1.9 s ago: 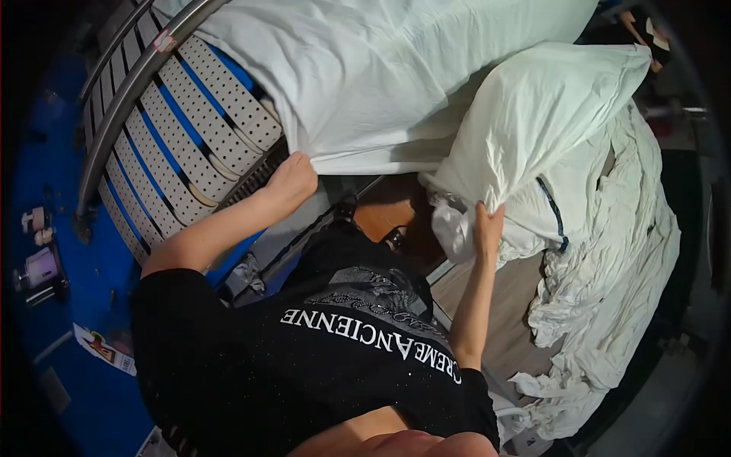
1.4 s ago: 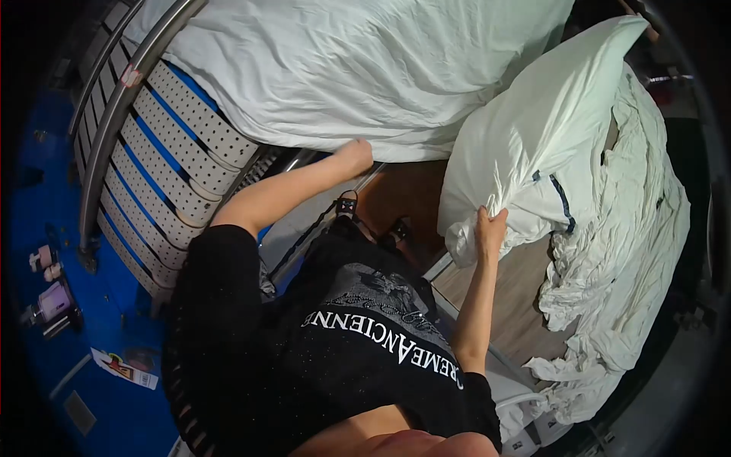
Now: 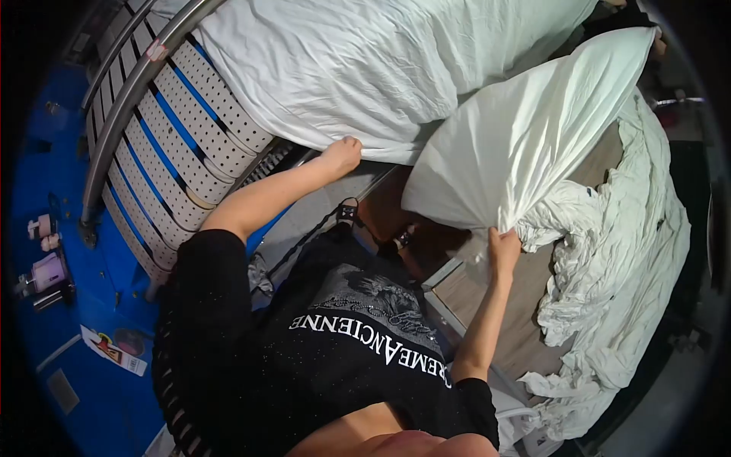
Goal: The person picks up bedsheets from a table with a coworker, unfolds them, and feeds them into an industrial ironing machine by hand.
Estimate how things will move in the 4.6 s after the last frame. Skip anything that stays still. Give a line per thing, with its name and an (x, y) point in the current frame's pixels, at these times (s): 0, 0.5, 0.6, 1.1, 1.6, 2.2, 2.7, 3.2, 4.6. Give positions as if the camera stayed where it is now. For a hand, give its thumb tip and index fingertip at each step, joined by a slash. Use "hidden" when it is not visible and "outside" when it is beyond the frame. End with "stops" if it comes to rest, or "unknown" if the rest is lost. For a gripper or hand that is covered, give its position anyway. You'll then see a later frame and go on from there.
plain white bedsheet: (365, 63) (371, 66) (371, 66) (368, 49) (388, 52) (388, 52) (369, 49) (367, 57) (367, 57)
white bedsheet with dark stripe: (520, 137) (528, 115) (532, 118) (528, 125) (524, 141) (501, 151) (501, 137) (502, 142) (524, 132)
left hand: (350, 159)/(349, 152) (274, 243)/(273, 242) (289, 242)/(291, 237) (347, 141)/(350, 133) (453, 240)/(446, 227) (407, 200)/(391, 198) (339, 156)/(342, 152) (286, 216)/(287, 208) outside
right hand: (494, 229)/(502, 230) (479, 217)/(489, 221) (472, 207)/(481, 209) (500, 228)/(487, 221) (478, 204)/(493, 188) (480, 250)/(494, 256) (480, 235)/(471, 239) (479, 233)/(486, 228) (481, 206)/(480, 205)

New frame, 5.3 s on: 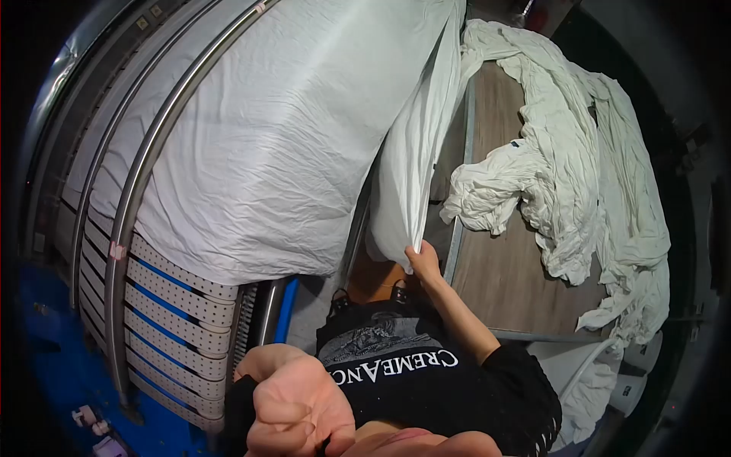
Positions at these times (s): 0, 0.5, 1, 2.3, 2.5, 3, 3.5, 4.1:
plain white bedsheet: (280, 131) (280, 131) (280, 131) (262, 194) (257, 193) (254, 179) stops
white bedsheet with dark stripe: (413, 166) (419, 173) (411, 179) (397, 190) (396, 185) (378, 207) (359, 190) (410, 164)
left hand: (367, 453)/(340, 444) (363, 429)/(344, 433) (340, 353)/(331, 363) (260, 296)/(274, 308) (291, 285)/(299, 298) (343, 262)/(348, 260) (221, 205)/(239, 180) (248, 195)/(264, 188)
right hand: (409, 247)/(412, 247) (420, 258)/(421, 255) (412, 267)/(414, 262) (410, 267)/(411, 260) (405, 270)/(405, 263) (349, 290)/(347, 286) (415, 262)/(414, 238) (461, 315)/(466, 310)

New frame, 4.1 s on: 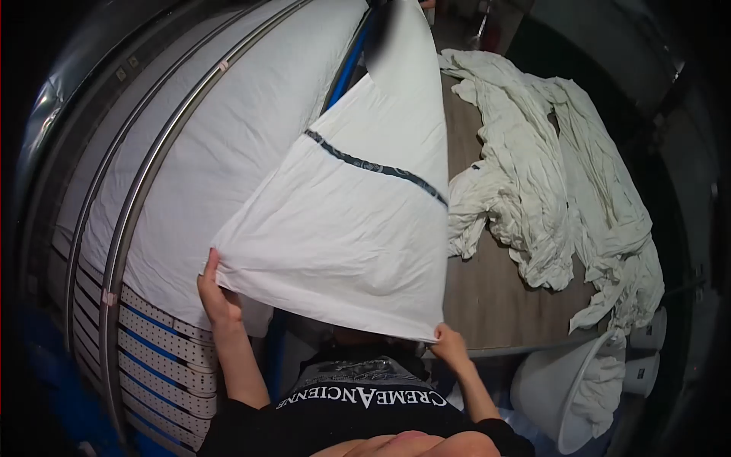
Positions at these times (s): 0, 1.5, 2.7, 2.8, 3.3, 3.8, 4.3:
white bedsheet with dark stripe: (360, 206) (331, 219) (260, 198) (266, 196) (294, 188) (350, 131) (264, 172)
white bedsheet with dark stripe: (520, 166) (520, 166) (520, 166) (520, 166) (520, 166) (556, 167) (574, 158)
left hand: (211, 251)/(225, 243) (272, 361)/(267, 366) (285, 335)/(288, 335) (282, 319)/(288, 320) (281, 305)/(291, 310) (328, 274)/(326, 287) (427, 203)/(419, 210)
right hand: (434, 341)/(439, 336) (364, 331)/(359, 316) (244, 329)/(239, 321) (242, 330)/(237, 319) (276, 312)/(268, 289) (555, 223)/(557, 228) (570, 209)/(571, 216)

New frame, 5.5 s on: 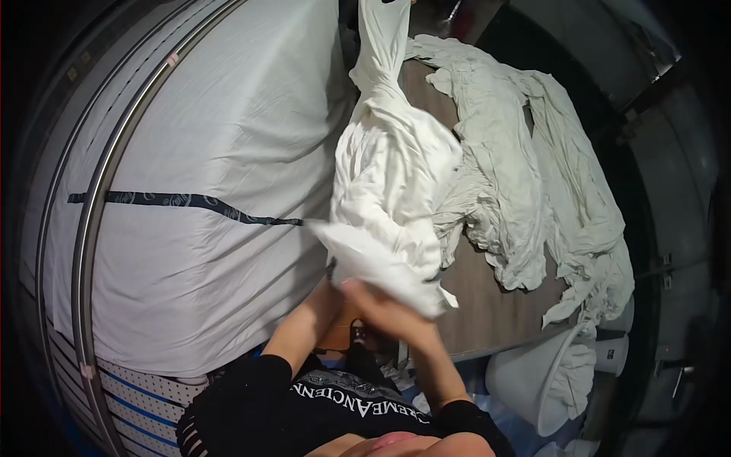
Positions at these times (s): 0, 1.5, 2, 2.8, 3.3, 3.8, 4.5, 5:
white bedsheet with dark stripe: (217, 194) (217, 194) (224, 227) (213, 267) (206, 292) stops
white bedsheet with dark stripe: (391, 183) (515, 240) (387, 256) (372, 286) (406, 277) (383, 316) (378, 356) (367, 298)
left hand: (383, 248)/(383, 236) (438, 308)/(417, 324) (328, 369)/(310, 362) (254, 387)/(251, 385) (384, 380)/(362, 343) (300, 259)/(301, 227) (355, 361)/(348, 361) (236, 402)/(227, 403)
right hand: (347, 291)/(354, 265) (453, 300)/(431, 302) (497, 292)/(488, 291) (434, 318)/(429, 307) (465, 342)/(449, 327) (397, 317)/(392, 314) (380, 364)/(398, 339) (405, 351)/(399, 341)

